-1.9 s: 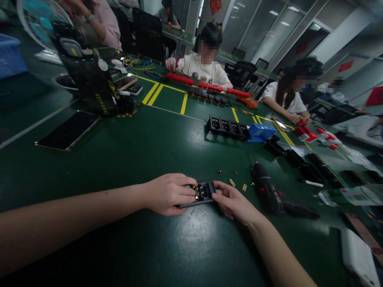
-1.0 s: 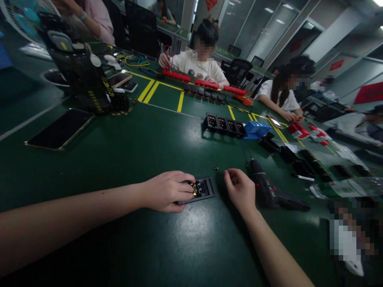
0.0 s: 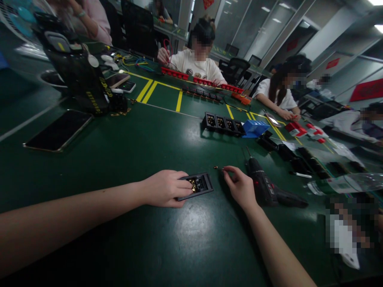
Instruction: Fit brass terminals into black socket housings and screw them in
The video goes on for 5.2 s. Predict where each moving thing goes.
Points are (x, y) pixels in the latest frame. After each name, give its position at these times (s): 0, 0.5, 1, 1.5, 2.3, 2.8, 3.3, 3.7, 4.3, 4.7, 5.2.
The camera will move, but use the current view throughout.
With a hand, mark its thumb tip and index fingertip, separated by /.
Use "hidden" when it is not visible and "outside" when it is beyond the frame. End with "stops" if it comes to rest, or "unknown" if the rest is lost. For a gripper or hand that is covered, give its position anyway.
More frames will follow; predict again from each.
small brass screw: (223, 169) (221, 169) (221, 170) (206, 182) (188, 185) hidden hidden hidden hidden hidden hidden
right hand: (225, 172)/(223, 170) (225, 171)/(224, 171) (223, 171)/(223, 171) (214, 185)/(210, 183) (197, 187)/(201, 191) (201, 196)/(194, 192) (197, 198)/(194, 194) (197, 196)/(193, 192) (193, 196)/(196, 198) stops

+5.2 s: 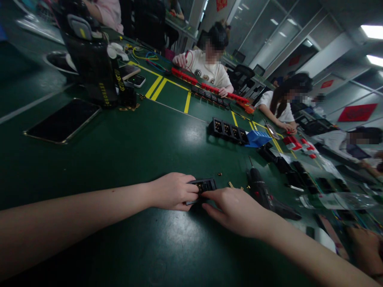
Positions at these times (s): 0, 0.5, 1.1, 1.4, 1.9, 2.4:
right hand: (206, 206)/(205, 205) (204, 203)/(205, 204) (205, 204)/(205, 204) (205, 203)/(206, 204) (221, 199)/(215, 195) (284, 210)/(276, 192)

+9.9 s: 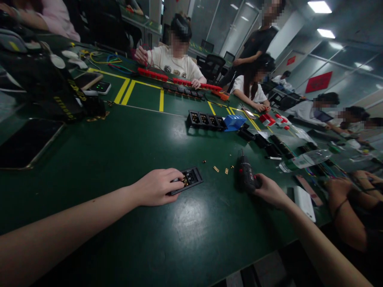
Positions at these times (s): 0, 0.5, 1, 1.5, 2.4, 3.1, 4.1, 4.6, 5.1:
flat brass terminal: (216, 169) (216, 169) hidden hidden hidden hidden (222, 162) (220, 161) (220, 166)
left hand: (177, 193)/(181, 188) (175, 192)/(188, 172) (181, 207)/(192, 173) (169, 164)/(178, 154) (173, 166)/(180, 161) stops
right hand: (250, 188)/(252, 180) (254, 179)/(252, 168) (216, 165)/(213, 159) (211, 167)/(213, 164) (214, 168)/(216, 168) (216, 168)/(210, 166) (225, 162)/(220, 163) (223, 164)/(221, 158) (221, 167)/(221, 162)

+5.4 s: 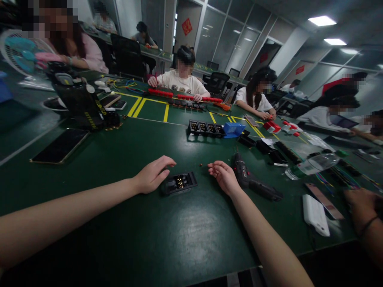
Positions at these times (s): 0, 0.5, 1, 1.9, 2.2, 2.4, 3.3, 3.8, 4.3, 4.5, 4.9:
flat brass terminal: (212, 166) (209, 169) (208, 167) (226, 157) (261, 154) (225, 160) (194, 174) hidden hidden hidden hidden
left hand: (168, 171)/(176, 166) (168, 187)/(179, 177) (169, 190)/(181, 178) (169, 188)/(180, 178) (169, 188)/(180, 178) (169, 190)/(180, 180) (174, 199)/(186, 180) (175, 197)/(188, 181) stops
right hand: (214, 166)/(215, 164) (211, 165)/(208, 164) (211, 172)/(209, 169) (231, 159)/(228, 161) (265, 155)/(261, 159) (231, 159)/(231, 163) (194, 174)/(196, 173) (192, 176)/(194, 174) (192, 176)/(192, 174) stops

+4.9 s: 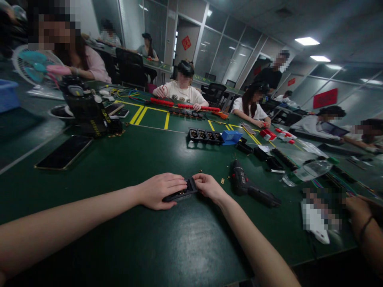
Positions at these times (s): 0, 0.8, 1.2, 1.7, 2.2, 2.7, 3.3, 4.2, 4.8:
small brass screw: (229, 178) (229, 178) (229, 178) (229, 178) (229, 178) (229, 178) (229, 178) (207, 174) (203, 176)
right hand: (191, 184)/(191, 181) (199, 175)/(194, 177) (202, 174)/(193, 177) (204, 175)/(200, 175) (234, 177)/(233, 175) (227, 177)/(225, 177) (211, 177)/(211, 177) (209, 177)/(205, 174) (206, 177)/(205, 177)

